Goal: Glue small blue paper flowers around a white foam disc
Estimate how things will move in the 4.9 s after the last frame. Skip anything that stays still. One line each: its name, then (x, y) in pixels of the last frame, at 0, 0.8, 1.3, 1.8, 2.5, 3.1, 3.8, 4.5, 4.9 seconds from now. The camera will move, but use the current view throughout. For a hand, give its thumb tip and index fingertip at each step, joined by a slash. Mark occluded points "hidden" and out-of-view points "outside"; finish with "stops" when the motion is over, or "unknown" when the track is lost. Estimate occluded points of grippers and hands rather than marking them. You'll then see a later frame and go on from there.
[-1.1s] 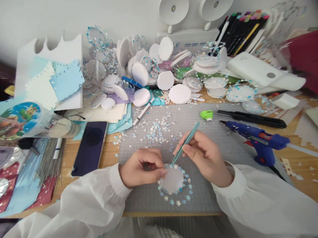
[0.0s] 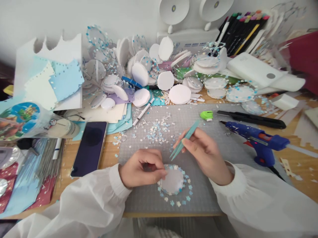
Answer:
teal tweezers: (184, 140) (195, 132) (200, 132) (196, 143) (192, 144) (193, 146) (198, 138) (158, 163) (149, 163)
white foam disc with flower ring: (173, 181) (165, 175) (169, 180) stops
tiny blue paper flower: hidden hidden (182, 135) (165, 145) (162, 149) (163, 150) (169, 145) hidden hidden
left hand: (170, 174)/(163, 181) (166, 164)/(156, 175) (161, 156)/(157, 166) (160, 150)/(163, 149) (160, 152)/(165, 153) (162, 152)/(165, 152) (160, 149)/(163, 152) (157, 156)/(151, 173) (152, 148)/(148, 163)
right hand: (185, 139)/(182, 138) (185, 131)/(189, 131) (191, 131)/(196, 135) (188, 143)/(195, 144) (186, 146)/(191, 146) (185, 147)/(191, 148) (195, 138)/(200, 139) (159, 179)/(158, 192) (178, 184)/(164, 187)

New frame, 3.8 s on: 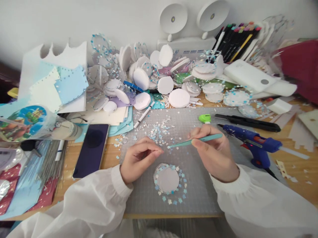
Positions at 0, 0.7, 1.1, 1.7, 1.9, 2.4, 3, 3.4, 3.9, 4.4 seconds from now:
teal tweezers: (196, 140) (158, 164) (150, 165) (151, 172) (151, 174) (152, 175) (153, 179) stops
blue hot glue gun: (254, 141) (254, 141) (254, 141) (256, 138) (256, 138) (202, 129) (199, 135) (198, 136) stops
tiny blue paper flower: (169, 147) hidden hidden hidden hidden (159, 145) (162, 150) stops
left hand: (161, 151)/(164, 154) (158, 157)/(152, 174) (153, 149)/(149, 164) (158, 160)/(151, 170) (159, 162)/(152, 173) (160, 164)/(146, 173) (161, 170)/(144, 172) (164, 172)/(143, 171) stops
right hand: (194, 141)/(198, 142) (160, 179)/(159, 191) (178, 184)/(165, 187) unknown

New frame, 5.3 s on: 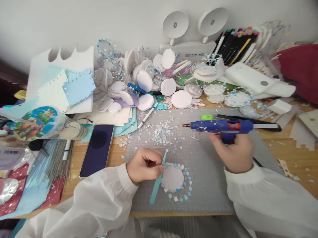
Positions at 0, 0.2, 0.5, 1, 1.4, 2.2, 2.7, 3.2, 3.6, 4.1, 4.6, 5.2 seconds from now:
teal tweezers: (158, 178) (158, 177) (160, 177) (159, 175) (162, 171) (191, 142) (189, 143) (187, 144) (185, 145) stops
blue hot glue gun: (224, 127) (250, 137) (261, 153) (264, 153) stops
tiny blue paper flower: (167, 151) (166, 150) (166, 149) hidden hidden (179, 164) (177, 163) stops
left hand: (169, 170)/(148, 171) (168, 169)/(149, 172) (169, 168)/(152, 174) (165, 163)/(159, 175) (159, 150)/(149, 165) (175, 175)/(167, 179) (174, 171)/(168, 179) (174, 171)/(168, 180) (174, 172)/(168, 181) (174, 172)/(168, 182) (174, 171)/(168, 181) (173, 170)/(165, 180)
right hand: (208, 133)/(217, 132) (232, 139)/(245, 142) (252, 158)/(264, 152) (244, 183)/(236, 182) (161, 165)/(158, 163) (193, 141)/(189, 143) (189, 142)/(187, 144) (187, 144)/(184, 146) (184, 145)/(182, 147) (181, 144)/(179, 148) (183, 143)/(181, 146) (184, 139)/(184, 143)

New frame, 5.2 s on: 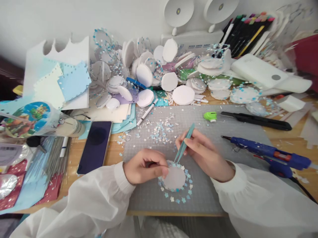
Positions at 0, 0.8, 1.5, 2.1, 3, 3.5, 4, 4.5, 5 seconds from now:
teal tweezers: (185, 143) (194, 136) (190, 135) (190, 136) (188, 143) (203, 138) (196, 140) (197, 139) (200, 133)
white foam disc with flower ring: (175, 179) (159, 190) (171, 177) (172, 173) stops
left hand: (172, 171)/(163, 181) (168, 169)/(150, 173) (170, 165)/(159, 174) (172, 166)/(160, 175) (157, 144)/(159, 144) (155, 139)/(153, 131) (156, 141)/(156, 141) (155, 140)/(155, 139) (155, 141)/(157, 134)
right hand: (185, 138)/(184, 142) (183, 135)/(184, 136) (179, 136)/(182, 134) (180, 136)/(183, 136) (181, 146)/(186, 143) (191, 138)/(198, 141) (188, 140)/(193, 144) (189, 139)/(193, 144) (193, 133)/(199, 134)

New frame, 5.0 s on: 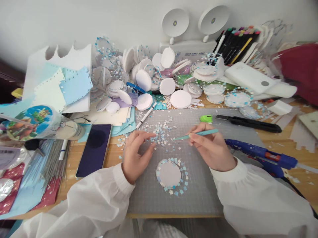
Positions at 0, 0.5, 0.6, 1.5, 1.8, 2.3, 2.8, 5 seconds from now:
teal tweezers: (197, 135) (185, 142) (185, 142) (186, 142) (186, 142) (185, 142) (186, 142) (145, 173)
tiny blue paper flower: (154, 139) (165, 150) (163, 150) (163, 148) (163, 148) (162, 148) (163, 148) (156, 147)
left hand: (154, 144)/(156, 136) (165, 153)/(164, 149) (164, 151)/(163, 150) (161, 149)/(163, 150) (161, 149)/(163, 151) (161, 149)/(163, 150) (161, 150)/(163, 150) (158, 158)/(149, 172)
right hand: (190, 135)/(196, 136) (182, 142)/(188, 142) (181, 142)/(187, 142) (181, 144)/(186, 144) stops

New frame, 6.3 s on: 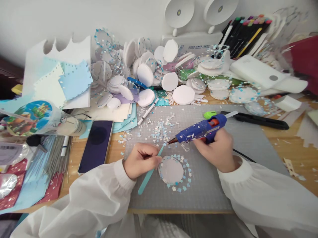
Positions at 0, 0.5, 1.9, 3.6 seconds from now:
blue hot glue gun: (203, 130) (200, 130) (200, 131) (263, 147)
left hand: (164, 158)/(148, 169) (165, 157)/(149, 170) (166, 157)/(150, 171) (158, 149)/(160, 163)
right hand: (195, 134)/(205, 139) (196, 134)/(205, 139) (196, 134)/(204, 140) (222, 173)/(215, 170)

